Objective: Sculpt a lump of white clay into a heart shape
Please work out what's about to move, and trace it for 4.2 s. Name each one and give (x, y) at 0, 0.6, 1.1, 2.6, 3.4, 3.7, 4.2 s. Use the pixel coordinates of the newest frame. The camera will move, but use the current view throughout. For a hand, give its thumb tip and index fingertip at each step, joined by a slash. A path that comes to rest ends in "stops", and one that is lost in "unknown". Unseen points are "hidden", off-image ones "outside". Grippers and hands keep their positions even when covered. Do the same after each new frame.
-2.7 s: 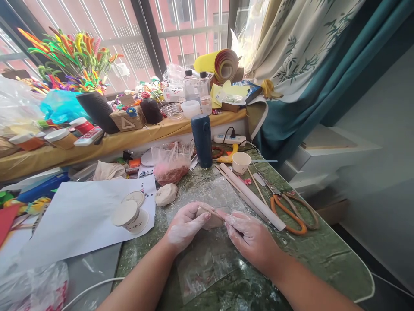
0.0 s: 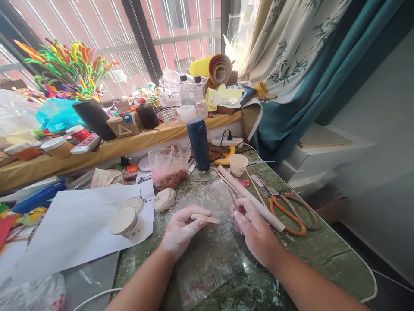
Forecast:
flat white clay piece: (206, 219) (211, 227) (218, 225) (182, 208) (186, 209) (183, 213) (183, 217)
wooden sculpting stick: (234, 203) (229, 221) (228, 217) (206, 200) (201, 222) (192, 226) (190, 228)
left hand: (208, 220)/(209, 217) (217, 233)/(219, 224) (215, 225)/(222, 222) (178, 199)/(186, 188) (175, 200)/(182, 193) (173, 201)/(185, 196) (178, 197)/(188, 198)
right hand: (234, 213)/(229, 213) (220, 230)/(218, 231) (222, 229)/(222, 228) (205, 205)/(202, 195) (196, 227)/(191, 209) (190, 238)/(186, 212) (186, 250)/(184, 212)

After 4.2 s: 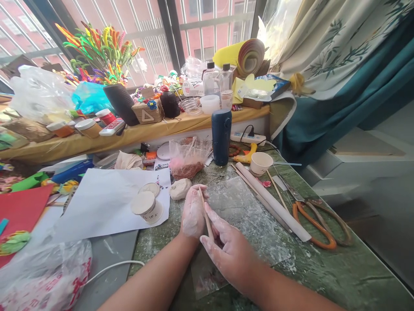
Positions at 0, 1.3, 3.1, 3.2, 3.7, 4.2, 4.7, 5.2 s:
flat white clay piece: (200, 207) (203, 207) (197, 204) (196, 203) (195, 207) (199, 207) (204, 213) (218, 207)
wooden sculpting stick: (207, 219) (213, 220) (210, 219) (208, 226) (207, 211) (220, 200) (217, 200) (230, 193)
left hand: (197, 187)/(205, 190) (195, 187)/(204, 197) (187, 181)/(200, 191) (185, 181)/(202, 186) (182, 181)/(207, 178) (186, 182)/(208, 178) (201, 198)/(216, 181) (218, 201)/(223, 195)
right hand: (202, 239)/(202, 202) (209, 233)/(206, 206) (209, 233)/(207, 200) (206, 237)/(202, 204) (213, 228)/(203, 202) (220, 213)/(213, 198) (211, 210)/(212, 213) (219, 202)/(218, 206)

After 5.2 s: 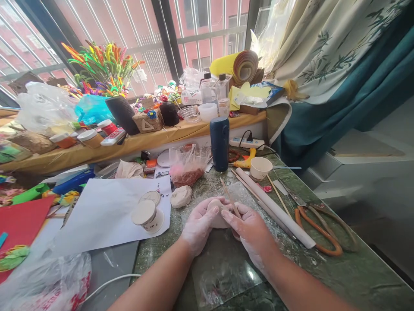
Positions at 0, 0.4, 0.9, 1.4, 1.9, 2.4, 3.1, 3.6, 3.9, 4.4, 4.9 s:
flat white clay piece: (219, 215) (221, 214) (219, 215) (217, 207) (221, 212) (227, 230) (223, 219) (222, 219) (222, 216) stops
wooden sculpting stick: (231, 200) (229, 196) (227, 202) (236, 194) (247, 186) (247, 187) (244, 193) (244, 192) (245, 197) (243, 199) (250, 201)
left hand: (219, 208)/(225, 202) (222, 209)/(223, 209) (223, 211)/(221, 210) (220, 205)/(218, 200) (222, 216)/(230, 209) (239, 256)/(240, 217) (233, 237)/(224, 199) (227, 243)/(223, 209) (228, 236)/(222, 206) (224, 231)/(223, 204) (222, 228)/(226, 204)
right hand: (220, 210)/(220, 213) (226, 206)/(221, 212) (222, 209)/(217, 214) (234, 199)/(232, 188) (245, 191)/(242, 178) (243, 191)/(239, 181) (238, 193)/(233, 186) (249, 183)/(241, 188) (250, 184)/(244, 194) (248, 186)/(244, 196) (249, 190)/(247, 202)

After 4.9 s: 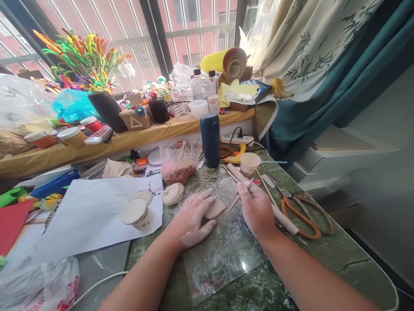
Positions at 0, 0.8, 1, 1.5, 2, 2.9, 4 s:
wooden sculpting stick: (240, 195) (233, 194) (234, 193) (238, 189) (249, 227) (235, 218) (232, 217)
left hand: (214, 223)/(217, 199) (218, 229)/(217, 201) (219, 230)/(218, 203) (219, 230)/(219, 203) (221, 227)/(218, 204) (219, 222)/(218, 200) (218, 222)/(218, 200)
right hand: (238, 184)/(237, 196) (224, 193)/(220, 201) (227, 192)/(222, 199) (228, 191)/(223, 196) (240, 228)/(231, 218) (242, 240)/(227, 218) (248, 247)/(228, 220)

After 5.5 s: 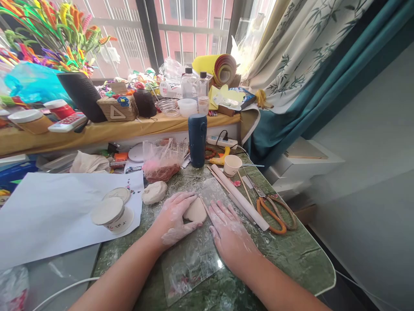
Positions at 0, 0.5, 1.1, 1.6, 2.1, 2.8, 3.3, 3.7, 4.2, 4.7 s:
flat white clay piece: (195, 212) (195, 211) (195, 210) (195, 212) (195, 211) (196, 212) (191, 198) (191, 196) (196, 201) (197, 203)
left hand: (199, 223)/(198, 197) (199, 223)/(197, 197) (200, 224)/(199, 200) (200, 224)/(197, 201) (200, 226)/(198, 201) (203, 228)/(198, 197) (194, 207)/(190, 190) (194, 206)/(191, 189) (199, 212)/(196, 193) (199, 213)/(197, 196)
right hand: (215, 226)/(208, 207) (216, 224)/(208, 205) (215, 226)/(205, 207) (215, 224)/(205, 207) (213, 225)/(203, 207) (218, 218)/(212, 203) stops

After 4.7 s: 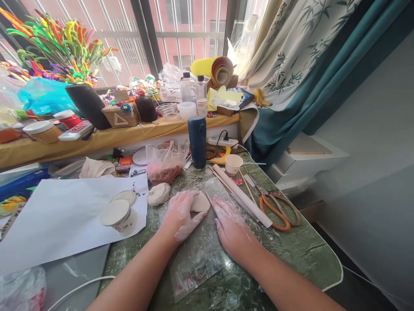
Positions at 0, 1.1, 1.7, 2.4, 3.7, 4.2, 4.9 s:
flat white clay piece: (200, 203) (203, 214) (199, 213) stops
wooden sculpting stick: (213, 209) (226, 209) (213, 214) stops
left hand: (202, 213)/(200, 196) (203, 212)/(203, 201) (202, 213)/(201, 204) (201, 210)/(200, 208) stops
right hand: (220, 220)/(212, 203) (224, 215)/(219, 195) (217, 225)/(209, 209) (216, 230)/(207, 211) (216, 228)/(207, 210) (216, 232)/(205, 213) (216, 230)/(209, 210)

